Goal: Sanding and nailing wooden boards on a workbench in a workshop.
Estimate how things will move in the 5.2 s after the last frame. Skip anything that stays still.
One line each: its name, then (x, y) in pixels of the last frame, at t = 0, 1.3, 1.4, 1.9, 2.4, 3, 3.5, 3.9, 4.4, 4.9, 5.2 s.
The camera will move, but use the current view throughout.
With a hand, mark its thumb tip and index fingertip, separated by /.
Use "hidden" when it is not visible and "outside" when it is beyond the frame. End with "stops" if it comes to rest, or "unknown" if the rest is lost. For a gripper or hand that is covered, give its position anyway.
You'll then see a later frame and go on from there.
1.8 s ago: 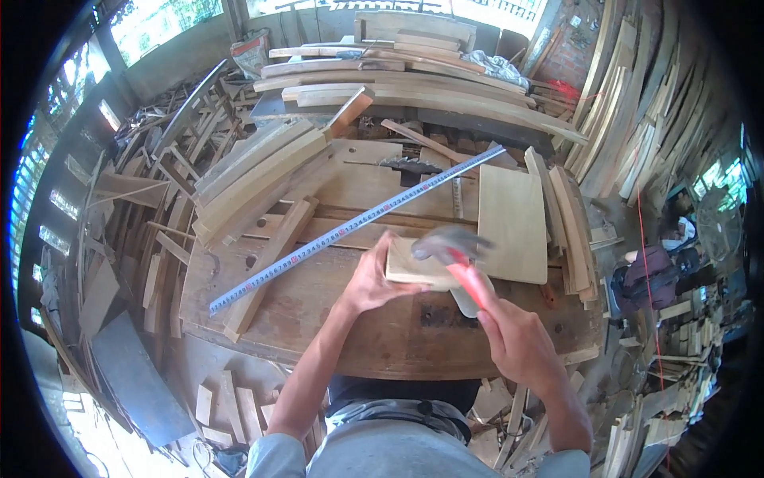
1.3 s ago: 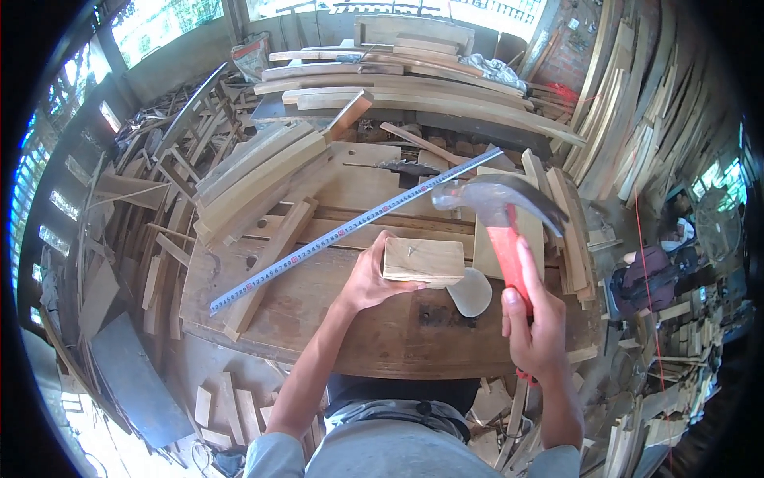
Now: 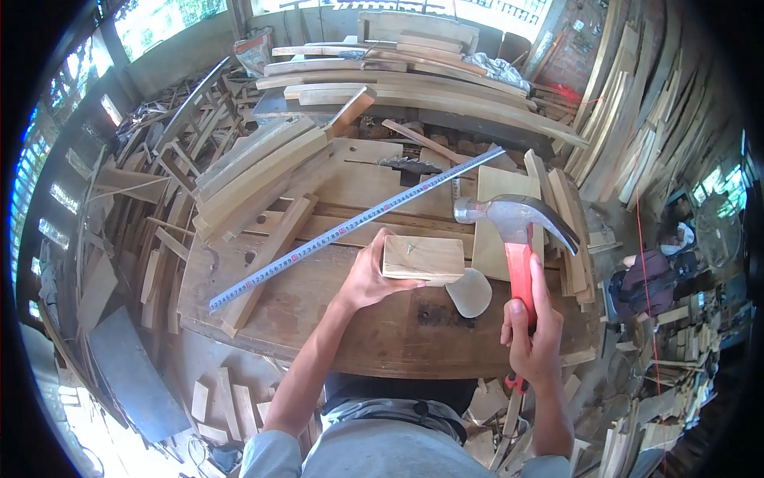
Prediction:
claw hammer with red and black handle: (521, 281) (485, 263) (485, 252) (503, 269) (446, 316) (398, 341) stops
small block of nailed wooden boards: (424, 259) (423, 260) (422, 259) (421, 258) (203, 139) (426, 262) (422, 256) (432, 264) (427, 265) stops
round sanding disc: (469, 293) (469, 293) (469, 293) (469, 293) (469, 293) (475, 290) (491, 269) (432, 274) (417, 270) (431, 267) (423, 269)
right hand: (512, 305)/(520, 258) (492, 288)/(476, 238) (494, 280)/(481, 227) (504, 284)/(512, 241) (448, 331)/(449, 300) (449, 313)/(458, 288) (482, 298)/(481, 281) (405, 298)/(402, 270) (401, 294)/(396, 270) (405, 295)/(402, 269) (405, 300)/(401, 275)

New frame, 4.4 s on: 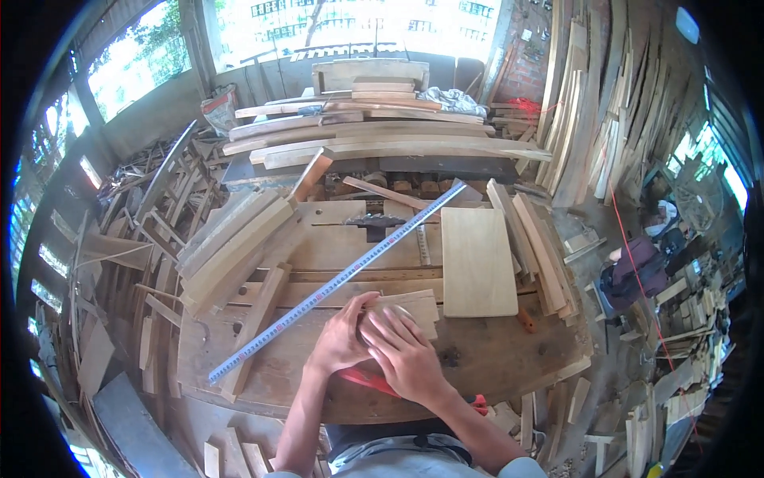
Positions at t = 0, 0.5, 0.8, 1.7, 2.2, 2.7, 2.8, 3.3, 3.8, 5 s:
claw hammer with red and black handle: (382, 384) (382, 384) (382, 384) (382, 384) (369, 398) (295, 375) stops
round sanding disc: (389, 325) (402, 321) (394, 324) (402, 325) (417, 326) (390, 346) (414, 335) (385, 343) (412, 336) (388, 342)
left hand: (387, 349)/(375, 295) (389, 350)/(374, 296) (389, 353)/(378, 298) (388, 356)/(373, 298) (356, 383)/(331, 315) (377, 360)/(377, 299) (387, 358)/(386, 297) (386, 360)/(378, 302) (383, 360)/(376, 301) (380, 365)/(375, 305)
right hand: (382, 346)/(374, 324) (385, 346)/(380, 323) (386, 351)/(379, 328) (394, 348)/(385, 325) (407, 352)/(396, 329) (390, 368)/(378, 349) (413, 351)/(405, 332) (386, 362)/(376, 340) (396, 363)/(389, 339) (391, 359)/(384, 338)

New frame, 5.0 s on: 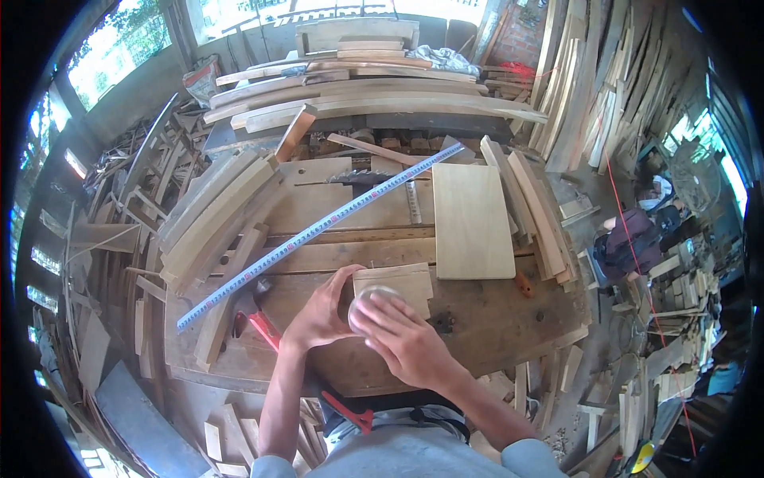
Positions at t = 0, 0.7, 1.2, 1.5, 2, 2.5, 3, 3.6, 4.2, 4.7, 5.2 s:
round sanding disc: (376, 310) (410, 301) (377, 314) (373, 308) (423, 292) (406, 288) (368, 307) (391, 317) (378, 320) (391, 276) (393, 273)
right hand: (381, 327)/(372, 304) (399, 327)/(392, 303) (382, 336)/(370, 312) (380, 329)/(366, 307) (404, 324)/(395, 300) (387, 327)/(375, 302) (371, 326)/(359, 301) (391, 341)/(376, 320) (388, 339)/(372, 319) (376, 318)/(363, 296) (378, 310)/(366, 286)

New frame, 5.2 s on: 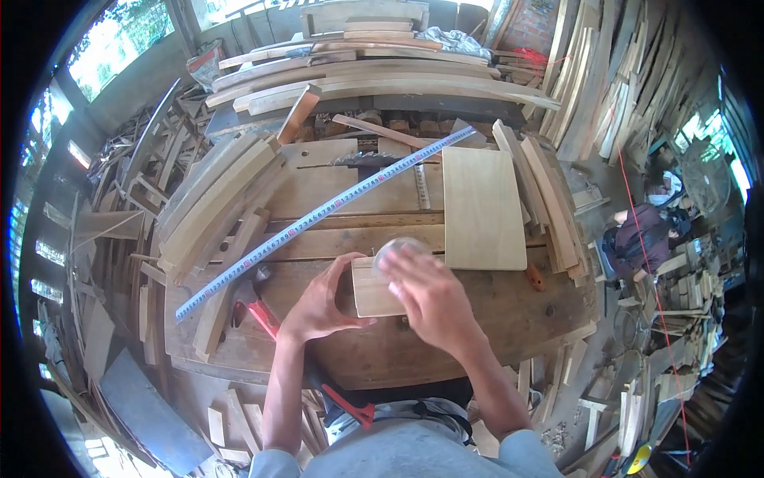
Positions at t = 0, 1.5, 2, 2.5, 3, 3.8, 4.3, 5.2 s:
round sanding disc: (401, 261) (426, 251) (395, 307) (391, 290) (417, 245) (394, 281) (383, 276) (514, 294)
left hand: (374, 324)/(365, 254) (376, 321)/(367, 253) (372, 324)/(363, 257) (370, 323)/(364, 253) (378, 323)/(366, 253) (375, 321)/(364, 252) (374, 320)/(367, 252) (382, 297)/(364, 249)
right hand: (384, 300)/(372, 274) (412, 286)/(405, 264) (399, 337)/(382, 317) (385, 328)/(373, 300) (394, 283)/(392, 253) (398, 305)/(391, 278) (382, 319)/(372, 293) (523, 310)/(506, 280)

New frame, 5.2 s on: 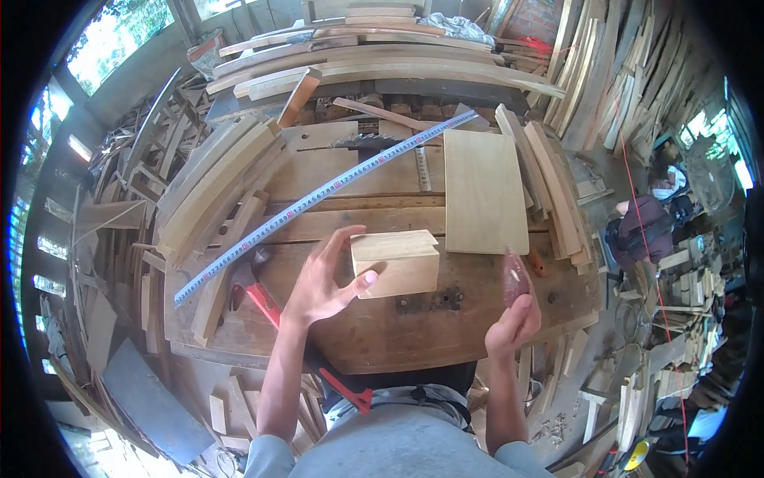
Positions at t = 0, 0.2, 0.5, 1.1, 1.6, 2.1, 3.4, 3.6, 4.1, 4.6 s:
small block of nailed wooden boards: (396, 263) (400, 256) (398, 241) (400, 246) (395, 251) (397, 250) (398, 250) (389, 252) (393, 252) (395, 249)
round sanding disc: (513, 277) (482, 271) (443, 241) (395, 252) (416, 241) (391, 254) (419, 232) (410, 236) (370, 264) (415, 231)
left hand: (379, 279)/(362, 231) (381, 260)/(364, 229) (375, 220)/(359, 226) (390, 276)/(377, 228) (381, 276)/(377, 229) (388, 280)/(379, 231) (388, 282)/(377, 231) (386, 283)/(373, 230) (389, 281)/(375, 232) (386, 275)/(375, 228)
right hand: (523, 294)/(506, 263) (496, 288)/(483, 258) (447, 258)/(441, 228) (387, 283)/(382, 245) (389, 280)/(382, 244) (388, 285)/(374, 256) (397, 274)/(388, 241) (399, 270)/(392, 238) (369, 293)/(357, 262) (382, 275)/(375, 241)

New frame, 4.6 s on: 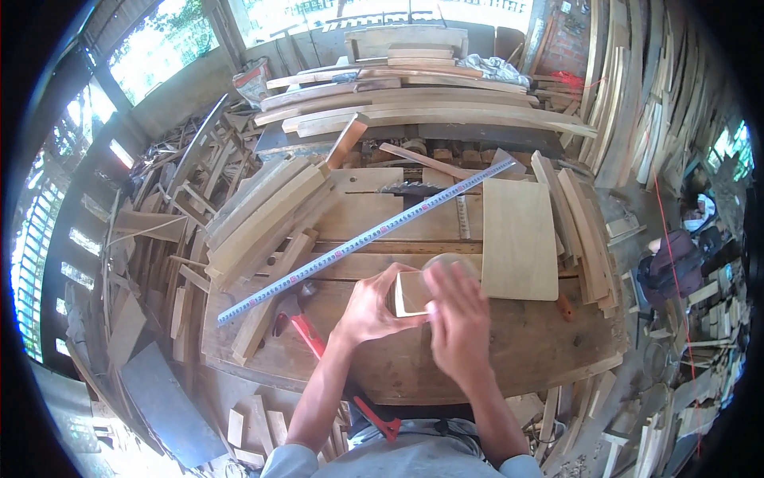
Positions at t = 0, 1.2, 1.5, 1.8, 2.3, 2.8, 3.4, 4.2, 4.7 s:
round sanding disc: (451, 277) (461, 275) (455, 278) (452, 277) (447, 281) (414, 296) (415, 287) (433, 288) (418, 299)
right hand: (419, 316)/(414, 285) (436, 307)/(436, 274) (424, 317)/(418, 287) (428, 311)/(422, 281) (435, 312)/(430, 283) (415, 325)/(405, 295) (413, 322)/(399, 297) (433, 318)/(424, 290) (424, 331)/(412, 303)

